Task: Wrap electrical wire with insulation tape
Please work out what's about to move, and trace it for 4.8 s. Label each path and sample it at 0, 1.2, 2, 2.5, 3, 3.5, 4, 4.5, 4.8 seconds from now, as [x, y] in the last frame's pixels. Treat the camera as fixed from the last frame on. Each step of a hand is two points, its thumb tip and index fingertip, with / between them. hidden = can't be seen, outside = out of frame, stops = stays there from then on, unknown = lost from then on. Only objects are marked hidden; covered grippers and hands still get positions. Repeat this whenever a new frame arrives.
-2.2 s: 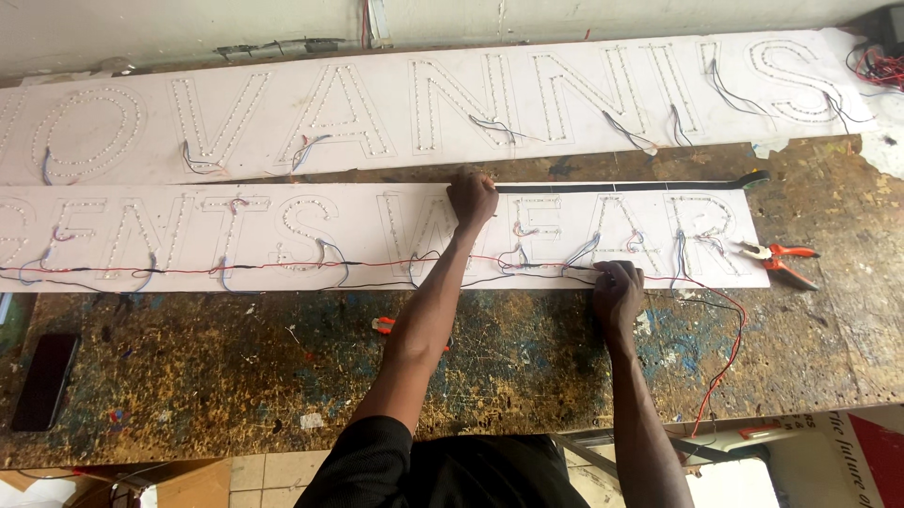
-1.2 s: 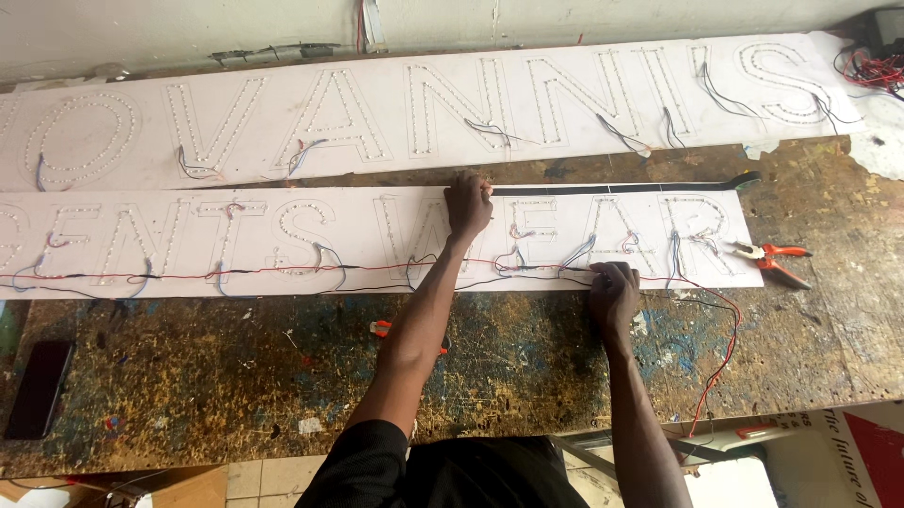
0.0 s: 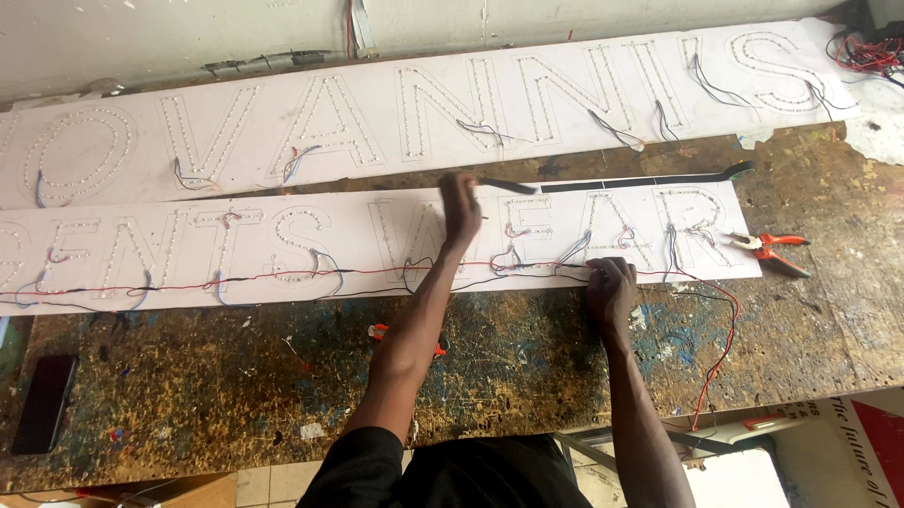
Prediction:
short piece of black insulation tape: [508, 185] [562, 270] [612, 315] [671, 317] [695, 300] [695, 276] [711, 338] [738, 272] [717, 269]
long red wire: [655, 272] [655, 272] [659, 293] [733, 296] [757, 275] [731, 256] [728, 255] [777, 250] [795, 264]
long black wire: [583, 279] [550, 276] [604, 288] [665, 298] [685, 281] [686, 259] [679, 288] [720, 264] [724, 263]
left hand: [471, 180]/[475, 180] [567, 258]/[561, 252] [602, 279]/[602, 273] [665, 276]/[671, 271] [681, 270]/[668, 270] [680, 252]/[678, 251] [676, 253]/[672, 256] [707, 276]/[691, 235] [729, 263]/[742, 248]
right hand: [599, 272]/[588, 264] [586, 256]/[562, 258] [633, 303]/[624, 303] [703, 292]/[686, 293] [723, 284]/[708, 284] [702, 265]/[697, 263] [737, 315]/[728, 312] [762, 242]/[748, 242] [724, 252]/[724, 249]

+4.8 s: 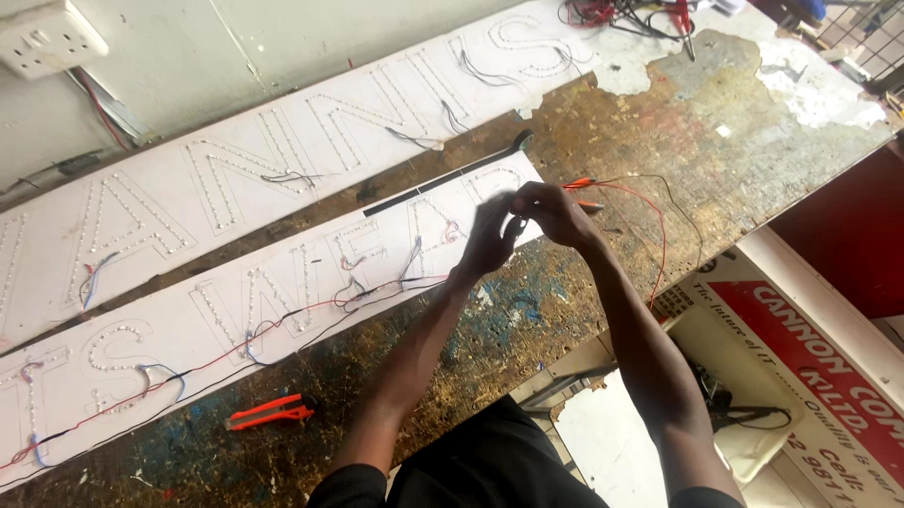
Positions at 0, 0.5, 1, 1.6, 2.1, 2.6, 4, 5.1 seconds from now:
short piece of black insulation tape: [520, 222] [651, 174] [564, 149] hidden hidden [656, 180] [534, 200] [499, 243]
long red wire: [523, 205] [544, 198] [540, 208] [540, 195] [552, 214] [547, 219] [510, 221] [520, 214]
long black wire: [518, 216] [532, 202] [540, 231] [539, 217] [548, 221] [544, 216] [516, 229] [505, 220]
left hand: [523, 214]/[526, 198] [514, 206]/[519, 211] [519, 217]/[524, 203] [521, 218]/[523, 184] [521, 228]/[536, 210] [532, 233]/[524, 240] [498, 248]/[495, 234] [489, 223]/[487, 209]
right hand: [513, 207]/[513, 204] [691, 140]/[684, 151] [561, 148]/[561, 149] [612, 112]/[607, 119] [659, 110]/[654, 124] [693, 147]/[683, 151] [539, 197]/[533, 197] [502, 223]/[496, 226]

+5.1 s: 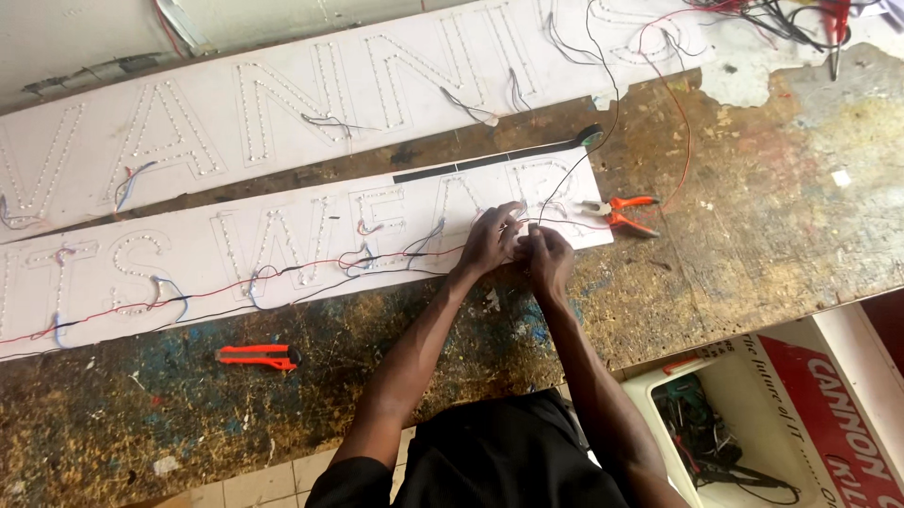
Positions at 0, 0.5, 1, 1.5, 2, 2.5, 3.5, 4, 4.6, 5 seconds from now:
short piece of black insulation tape: [524, 248] [523, 244] [524, 245] [527, 238] [523, 236] [521, 229] [519, 227] [516, 235] [517, 228] [527, 227]
long red wire: [557, 222] [576, 215] [568, 221] [571, 226] [566, 232] [583, 258] stops
left hand: [521, 222]/[522, 207] [521, 227]/[529, 212] [521, 229]/[530, 218] [520, 223]/[534, 221] [515, 222]/[525, 219] [513, 219]/[526, 223] [508, 217]/[520, 222] [515, 217]/[520, 226] [512, 217]/[524, 216] [522, 225]/[521, 234]

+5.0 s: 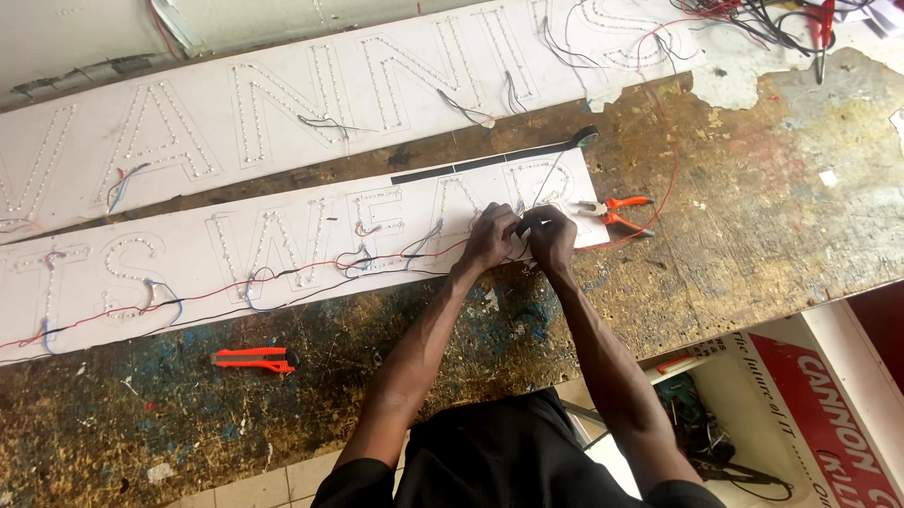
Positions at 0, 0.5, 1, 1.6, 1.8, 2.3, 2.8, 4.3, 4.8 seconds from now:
left hand: [517, 224]/[516, 233] [527, 229]/[525, 221] [527, 229]/[530, 226] [528, 229]/[526, 229] [532, 235]/[531, 234] [520, 232]/[531, 237] [521, 231]/[525, 238] [531, 239]/[530, 237] [521, 237]/[524, 248]
right hand: [529, 214]/[525, 214] [523, 211]/[525, 212] [532, 202]/[529, 214] [533, 221]/[546, 183] [538, 237]/[526, 198] [521, 238]/[514, 222] [533, 212]/[528, 216] [549, 246]/[536, 208] [533, 231]/[532, 213]

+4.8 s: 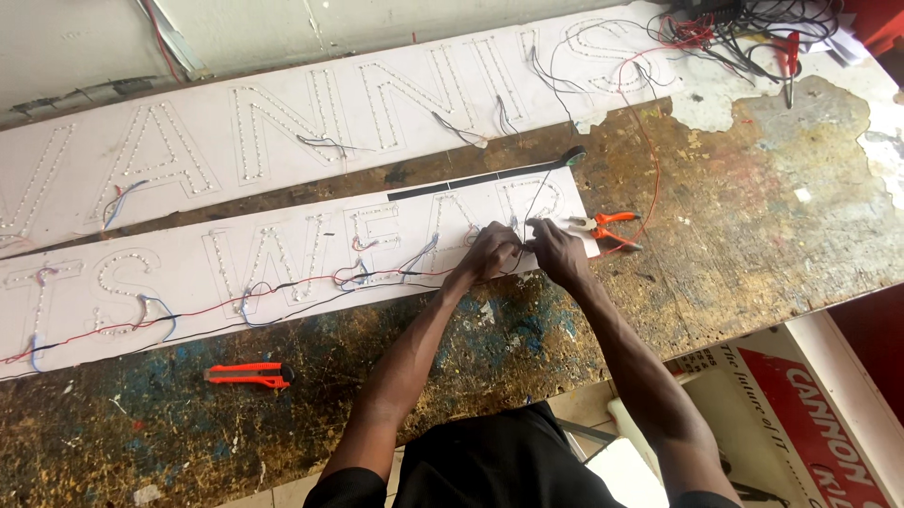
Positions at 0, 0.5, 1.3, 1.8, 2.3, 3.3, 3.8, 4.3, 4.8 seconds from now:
short piece of black insulation tape: [527, 246] [522, 239] [527, 231] [527, 230] [536, 213] [543, 237] [528, 244] stops
long black wire: [524, 231] [523, 227] [525, 224] [527, 220] [538, 204] [526, 228] [520, 234] stops
left hand: [516, 248]/[520, 258] [518, 241]/[530, 242] [514, 252]/[521, 256] [521, 244]/[520, 251] [519, 245]/[522, 242] stops
right hand: [528, 243]/[527, 225] [525, 239]/[521, 245] [522, 227]/[519, 229] [527, 223]/[522, 226] [530, 210]/[525, 224] [570, 209]/[568, 208] [532, 255]/[524, 231] [519, 243]/[522, 232] [554, 235]/[552, 230]

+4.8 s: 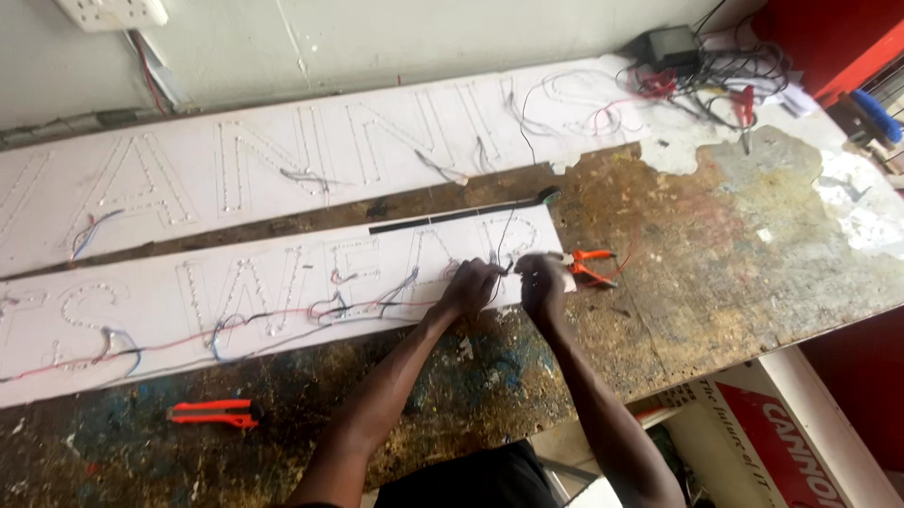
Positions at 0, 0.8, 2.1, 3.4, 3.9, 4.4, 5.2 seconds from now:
left hand: [500, 274]/[506, 275] [496, 272]/[500, 277] [504, 275]/[503, 268] [495, 269]/[500, 257] [513, 280]/[513, 279] stops
right hand: [535, 265]/[533, 261] [496, 280]/[491, 279] [510, 263]/[505, 262] [510, 262]/[510, 266] [520, 256]/[517, 253] [520, 265]/[519, 275] [517, 278]/[517, 286]

